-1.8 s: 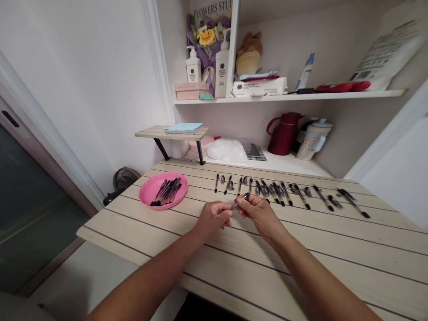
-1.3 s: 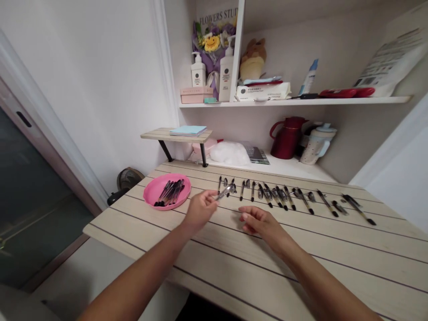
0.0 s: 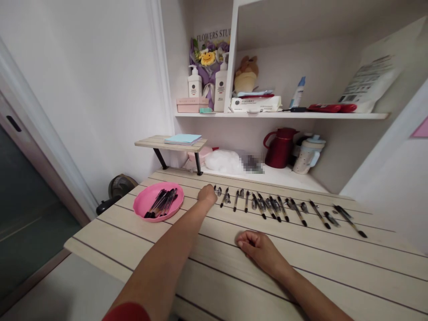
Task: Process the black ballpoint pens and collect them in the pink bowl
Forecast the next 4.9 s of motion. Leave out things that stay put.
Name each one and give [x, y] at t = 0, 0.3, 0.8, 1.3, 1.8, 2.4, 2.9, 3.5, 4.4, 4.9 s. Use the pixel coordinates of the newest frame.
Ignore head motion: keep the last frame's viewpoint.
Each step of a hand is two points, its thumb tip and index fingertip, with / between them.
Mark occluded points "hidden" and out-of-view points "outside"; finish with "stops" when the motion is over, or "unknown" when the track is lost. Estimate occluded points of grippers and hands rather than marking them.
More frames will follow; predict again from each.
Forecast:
black ballpoint pen: [215, 189] [208, 190] [204, 203] [203, 202] [203, 202] [230, 216] [232, 218] [235, 221] stops
left hand: [215, 198]/[214, 192] [211, 193]/[210, 192] [209, 202]/[207, 203] [208, 201]/[207, 202] [208, 202]/[208, 202] [230, 218]/[234, 218] [232, 220]/[235, 219] [235, 224]/[237, 224] [238, 227]/[241, 226] [236, 223]/[240, 225]
right hand: [238, 244]/[241, 249] [236, 214]/[239, 222] [218, 190]/[217, 192] [219, 193]/[219, 193] [218, 192]/[217, 194] [249, 208]/[250, 205] [256, 214]/[256, 210] [254, 211]/[255, 208] [250, 217]/[249, 207] [252, 215]/[248, 210]

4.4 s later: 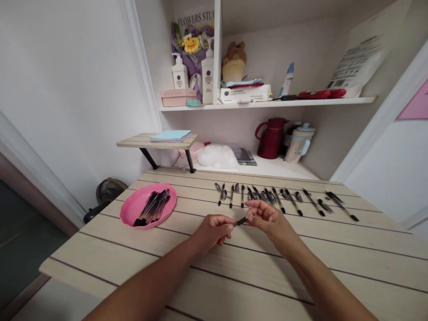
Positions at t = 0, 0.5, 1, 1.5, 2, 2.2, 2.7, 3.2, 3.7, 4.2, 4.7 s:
black ballpoint pen: [234, 225] [234, 222] [235, 222] [236, 222] [235, 222] [235, 221] [235, 223] [233, 222] [227, 214] [204, 210] [215, 204]
clear and black pen cap: [218, 187] [218, 187] [218, 187] [218, 187] [218, 187] [218, 187] [218, 187] [218, 187] [218, 187] [223, 184] [228, 181]
left hand: [235, 228]/[238, 225] [233, 223]/[237, 224] [236, 226]/[237, 222] [238, 227]/[236, 221] [238, 228]/[237, 222] [237, 227]/[236, 222] [238, 227]/[237, 223] [235, 226]/[234, 221] [226, 218]/[227, 214] [205, 199]/[206, 203] [214, 205]/[218, 207]
right hand: [247, 216]/[246, 205] [249, 214]/[244, 208] [247, 212]/[243, 210] [249, 213]/[243, 208] [245, 215]/[246, 214] [247, 214]/[243, 209] [246, 215]/[245, 214] [244, 211]/[244, 212] [235, 207]/[234, 203] [213, 188]/[212, 186] [225, 181]/[224, 182]

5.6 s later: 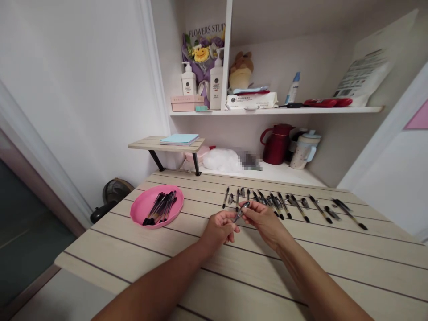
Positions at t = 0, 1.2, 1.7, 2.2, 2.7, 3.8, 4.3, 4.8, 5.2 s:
black ballpoint pen: [236, 218] [169, 192] hidden hidden hidden hidden hidden hidden hidden
black ballpoint pen: [225, 197] [225, 197] [225, 197] [225, 194] hidden [229, 225] [230, 223] [230, 218] [233, 217]
clear and black pen cap: [244, 208] [174, 186] hidden hidden hidden hidden hidden hidden hidden
left hand: [238, 226]/[237, 218] [168, 196]/[168, 194] [214, 197]/[213, 196] [228, 198]/[226, 194] unknown
right hand: [242, 209]/[240, 206] [245, 245]/[245, 249] [247, 243]/[246, 246] [245, 236]/[248, 243] [236, 202]/[233, 202] [245, 203]/[245, 203] [241, 205]/[241, 205] [239, 205]/[240, 209] [242, 204]/[240, 203]

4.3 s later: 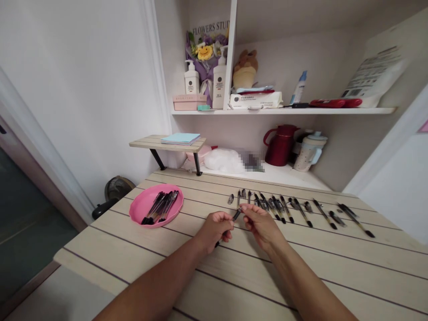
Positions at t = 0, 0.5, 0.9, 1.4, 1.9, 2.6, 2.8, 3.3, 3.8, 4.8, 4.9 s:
black ballpoint pen: [229, 226] [230, 220] [232, 219] [233, 220] [232, 220] [232, 219] [231, 220] [217, 217] [225, 214] [232, 216] [232, 216]
clear and black pen cap: [231, 199] [231, 199] [231, 199] [231, 199] [231, 199] [231, 199] [231, 199] [237, 195] [244, 191] [241, 203] [241, 203]
left hand: [235, 225]/[233, 224] [236, 223]/[232, 220] [237, 224]/[233, 220] [239, 225]/[234, 221] [238, 225]/[233, 221] [237, 224]/[233, 221] [236, 224]/[232, 220] [223, 211]/[219, 210] [229, 216]/[226, 215] [235, 221]/[234, 218] [234, 220]/[234, 218]
right hand: [241, 207]/[242, 207] [239, 207]/[240, 212] [243, 207]/[240, 205] [242, 208]/[240, 208] [241, 208]/[242, 209] [242, 208]/[242, 209] [242, 208]/[240, 208] [226, 195]/[227, 194] [241, 192]/[242, 197] [237, 204]/[239, 203] [236, 206]/[236, 204]

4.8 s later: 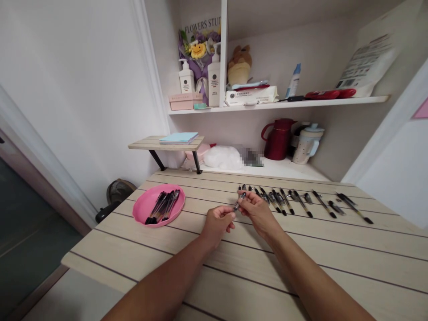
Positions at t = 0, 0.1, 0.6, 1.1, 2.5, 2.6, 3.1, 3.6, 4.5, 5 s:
black ballpoint pen: [233, 211] [233, 211] [232, 209] [208, 190] hidden hidden hidden hidden hidden hidden
black ballpoint pen: [240, 190] [240, 190] [240, 190] [240, 190] [235, 194] [234, 195] [229, 206] [228, 209] [253, 222] [254, 223]
clear and black pen cap: [241, 198] [241, 198] [239, 202] [214, 182] hidden hidden hidden hidden hidden hidden
left hand: [236, 215]/[235, 213] [236, 215]/[236, 213] [233, 215]/[233, 212] [208, 194]/[208, 192] unknown
right hand: [237, 199]/[239, 198] [237, 201]/[237, 199] [234, 204]/[236, 205] [239, 225]/[241, 226] [251, 231]/[252, 239] [255, 216]/[255, 222] [248, 194]/[243, 194] [249, 198]/[249, 202] [272, 212]/[272, 208] [269, 214]/[267, 211]

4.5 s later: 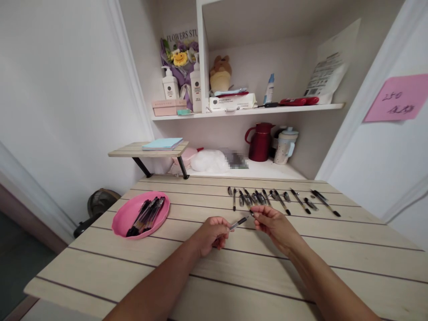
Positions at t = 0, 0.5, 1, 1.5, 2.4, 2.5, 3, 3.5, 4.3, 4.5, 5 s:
black ballpoint pen: [231, 226] [233, 227] [232, 225] [232, 224] [236, 225] [236, 225] [238, 232] [238, 231] [231, 242] [230, 242] [215, 226]
left hand: [229, 233]/[232, 231] [230, 233]/[232, 230] [233, 231]/[232, 228] [234, 231]/[232, 226] [236, 231]/[233, 227] [236, 231]/[234, 228] [239, 234]/[239, 234] [239, 233]/[240, 234] [240, 229]/[244, 238] [241, 231]/[241, 243] [219, 214]/[224, 216]
right hand: [252, 214]/[253, 210] [249, 217]/[248, 213] [247, 216]/[246, 214] [248, 216]/[246, 212] [254, 213]/[247, 208] [253, 213]/[247, 209] [253, 215]/[248, 213] [258, 210]/[249, 210] [244, 219]/[239, 220] [244, 220]/[239, 221] [232, 190]/[232, 192]

